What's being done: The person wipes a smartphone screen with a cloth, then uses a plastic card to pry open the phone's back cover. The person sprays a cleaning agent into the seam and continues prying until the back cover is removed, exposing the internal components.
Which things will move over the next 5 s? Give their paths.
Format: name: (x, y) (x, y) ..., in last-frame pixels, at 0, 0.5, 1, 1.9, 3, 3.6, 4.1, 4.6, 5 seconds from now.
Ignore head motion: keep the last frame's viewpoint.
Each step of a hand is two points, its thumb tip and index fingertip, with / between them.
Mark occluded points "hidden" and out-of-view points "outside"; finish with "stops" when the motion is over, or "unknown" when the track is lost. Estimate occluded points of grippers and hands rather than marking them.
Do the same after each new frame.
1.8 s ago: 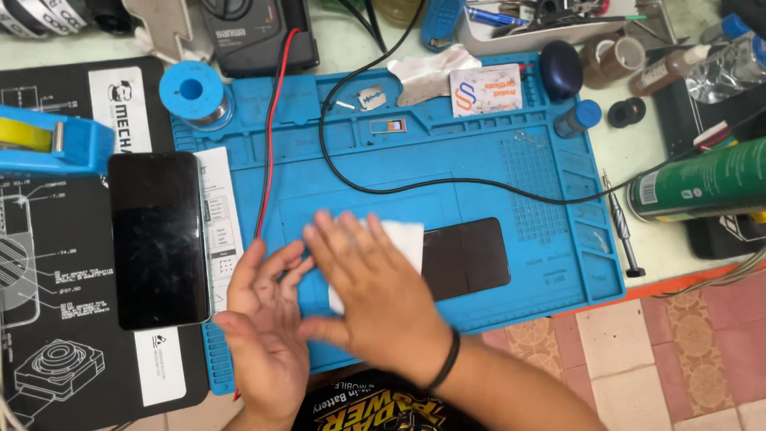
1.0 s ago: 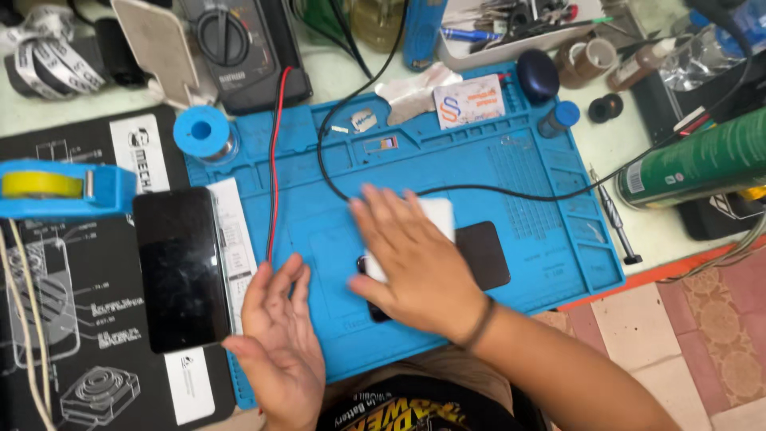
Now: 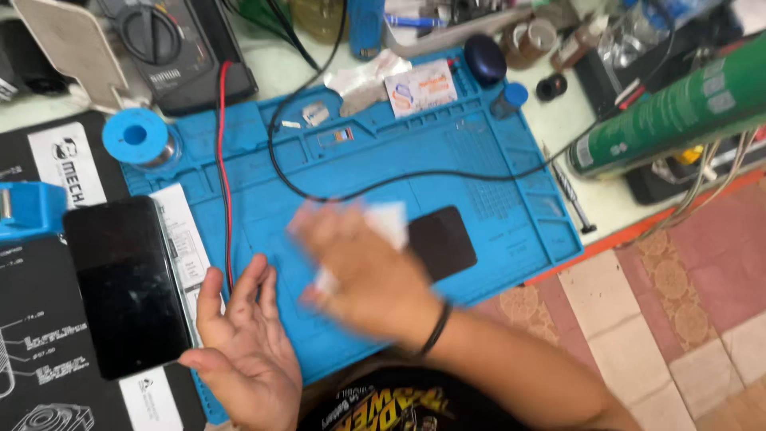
white wiping cloth: (373, 237) (439, 209) (411, 239) (345, 243) (392, 216) (374, 258) (403, 246) (356, 255) (411, 209)
left hand: (177, 364)/(212, 274) (174, 358)/(189, 290) (214, 324)/(199, 298) (278, 357)/(265, 333) (249, 394)/(223, 382) (242, 321)/(233, 278) (225, 324)/(210, 277) (181, 361)/(187, 294) (174, 363)/(208, 277)
right hand: (308, 311)/(306, 235) (348, 251)/(359, 181) (329, 294)/(337, 217) (289, 313)/(278, 241) (337, 286)/(337, 215) (310, 334)/(306, 253) (325, 316)/(313, 246) (290, 332)/(285, 252) (337, 259)/(338, 189)

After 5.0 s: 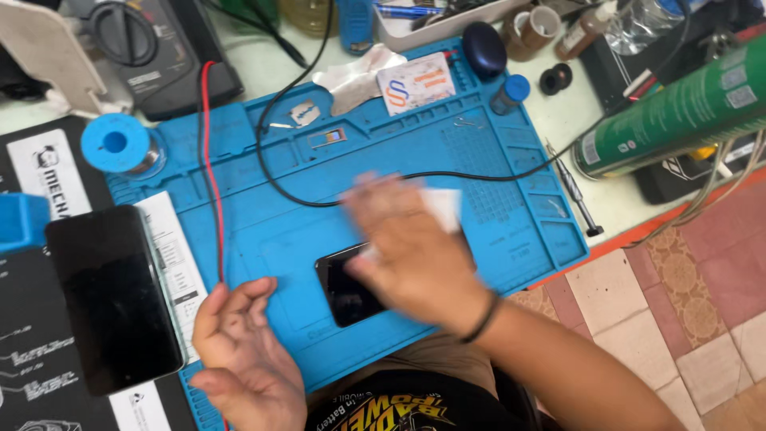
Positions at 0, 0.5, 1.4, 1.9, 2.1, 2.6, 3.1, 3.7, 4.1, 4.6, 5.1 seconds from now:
white wiping cloth: (429, 215) (433, 217) (415, 255) (438, 255) (423, 236) (423, 247) (425, 276) (397, 274) (424, 259) (426, 257) (438, 240)
left hand: (197, 381)/(225, 289) (189, 380)/(216, 287) (202, 368)/(205, 290) (188, 380)/(200, 294) (195, 402)/(208, 314) (222, 396)/(224, 315) (194, 383)/(205, 294) (207, 378)/(209, 298) (216, 384)/(218, 298) (225, 384)/(220, 297) (218, 390)/(219, 295)
right hand: (353, 267)/(353, 196) (357, 276)/(356, 203) (374, 245)/(373, 168) (404, 243)/(397, 173) (394, 230)/(382, 166) (403, 252)/(384, 189) (398, 286)/(369, 219) (366, 275)/(350, 208) (382, 262)/(360, 193) (382, 262)/(355, 196) (394, 239)/(377, 172)

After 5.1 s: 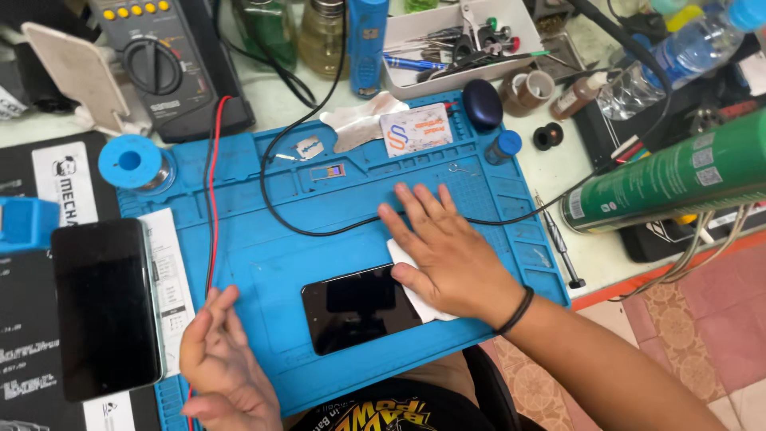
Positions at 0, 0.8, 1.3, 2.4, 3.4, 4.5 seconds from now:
white wiping cloth: (425, 278) (319, 307) (331, 334) (373, 287) (390, 293) (487, 94)
left hand: (190, 409)/(206, 312) (177, 406)/(187, 305) (158, 391)/(180, 299) (153, 392)/(180, 305) (162, 384)/(191, 297) (161, 377)/(226, 295)
right hand: (383, 271)/(372, 207) (274, 316)/(239, 250) (297, 348)/(264, 287) (334, 285)/(309, 219) (359, 285)/(347, 216) (538, 39)/(504, 37)

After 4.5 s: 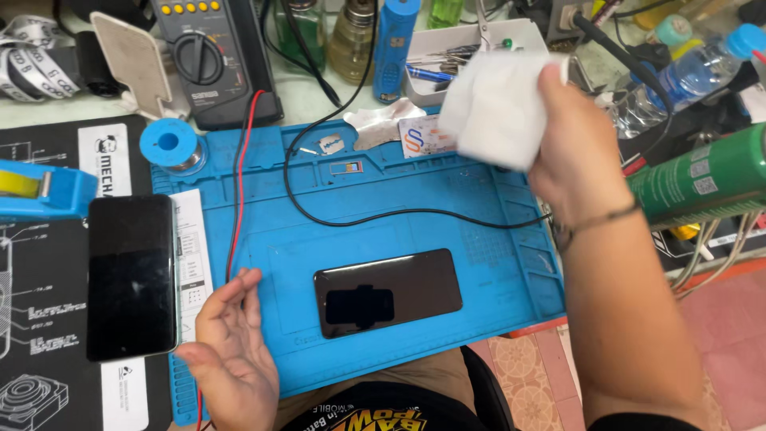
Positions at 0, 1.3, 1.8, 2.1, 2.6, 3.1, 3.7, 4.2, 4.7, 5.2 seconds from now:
dark purple smartphone: (388, 293) (378, 297) (377, 275) (379, 281) (378, 305) (309, 290) (314, 279) (301, 281) (338, 295) (341, 299)
white wiping cloth: (500, 108) (446, 52) stops
thin metal pry tool: (382, 123) (382, 123) (382, 123) (382, 123) (382, 123) (382, 123) (370, 127) (398, 92) (473, 286) (446, 304)
left hand: (178, 348)/(241, 280) (364, 340)/(298, 265) (358, 310)/(358, 297) (350, 297)/(367, 286) (355, 282)/(368, 268) (266, 267)/(267, 242) (312, 261)/(292, 238) (312, 251)/(291, 236) (319, 295)/(298, 263) (325, 314)/(306, 283)
right hand: (551, 59)/(519, 56) (431, 335)/(426, 256) (461, 276)/(421, 215) (423, 270)/(405, 249) (418, 280)/(403, 262) (417, 270)/(403, 257) (406, 119)/(386, 96) (418, 115)/(433, 104) (398, 283)/(398, 268) (386, 286)/(398, 273)

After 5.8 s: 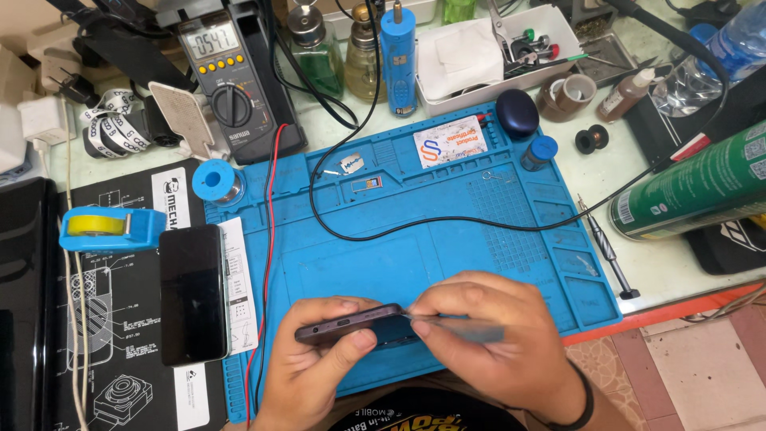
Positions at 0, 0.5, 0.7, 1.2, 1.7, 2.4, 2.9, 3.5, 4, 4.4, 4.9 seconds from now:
dark purple smartphone: (361, 327) (373, 331) (378, 332) (381, 339) (384, 344) (384, 320) (383, 301) (386, 306) (384, 319) (373, 355) (359, 361)
thin metal pry tool: (457, 327) (469, 232) (471, 215) (486, 251) (475, 312) (479, 382) (487, 353) (442, 382) (436, 394) (410, 406) (389, 428)
left hand: (363, 340)/(349, 310) (361, 303)/(346, 273) (365, 294)/(348, 262) (381, 306)/(358, 273) (388, 318)/(367, 282) (388, 333)/(366, 295) (400, 323)/(386, 291) (395, 340)/(399, 317) (386, 360)/(407, 337) (377, 387)/(382, 377) (364, 419)/(365, 411)
right hand: (421, 328)/(421, 311) (427, 298)/(426, 284) (438, 273)/(425, 260) (440, 286)/(437, 291) (447, 310)/(447, 292) (456, 350)/(441, 307) (441, 326)/(445, 304) (452, 362)/(442, 317) (454, 373)/(440, 334) (411, 378)/(423, 364) (405, 400)/(416, 383)

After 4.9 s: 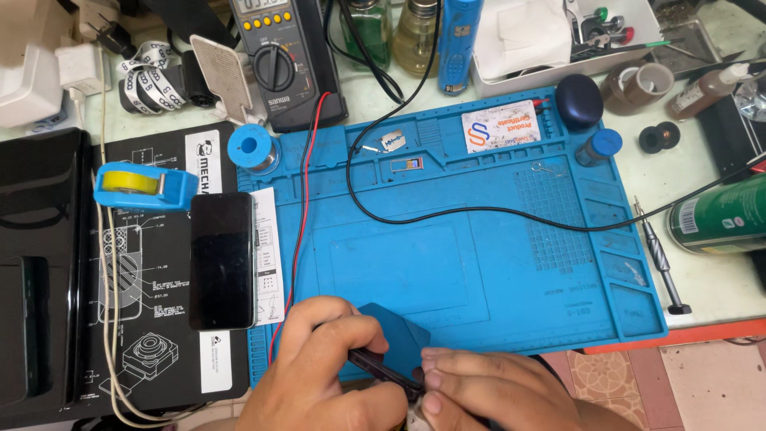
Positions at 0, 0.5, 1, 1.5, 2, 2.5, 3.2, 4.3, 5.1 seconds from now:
dark purple smartphone: (389, 347) (368, 341) (376, 341) (392, 334) (379, 330) (368, 315) (347, 268) (328, 242) (344, 260)
thin metal pry tool: (418, 419) (477, 268) (490, 246) stops
left hand: (391, 406)/(395, 399) (372, 381)/(341, 369) (372, 366)/(363, 330) (382, 362)/(381, 337) (380, 367)/(381, 357) (375, 338)/(374, 325) (336, 267)/(296, 239) (317, 221)/(263, 184) (338, 250)/(288, 208)
right hand: (431, 391)/(444, 375) (471, 307)/(494, 291) (394, 387)/(396, 341) (406, 370)/(407, 338) (511, 136)/(512, 112) (508, 139)/(513, 97) (505, 137)/(527, 92) (515, 138)/(506, 104) (525, 115)/(507, 98)

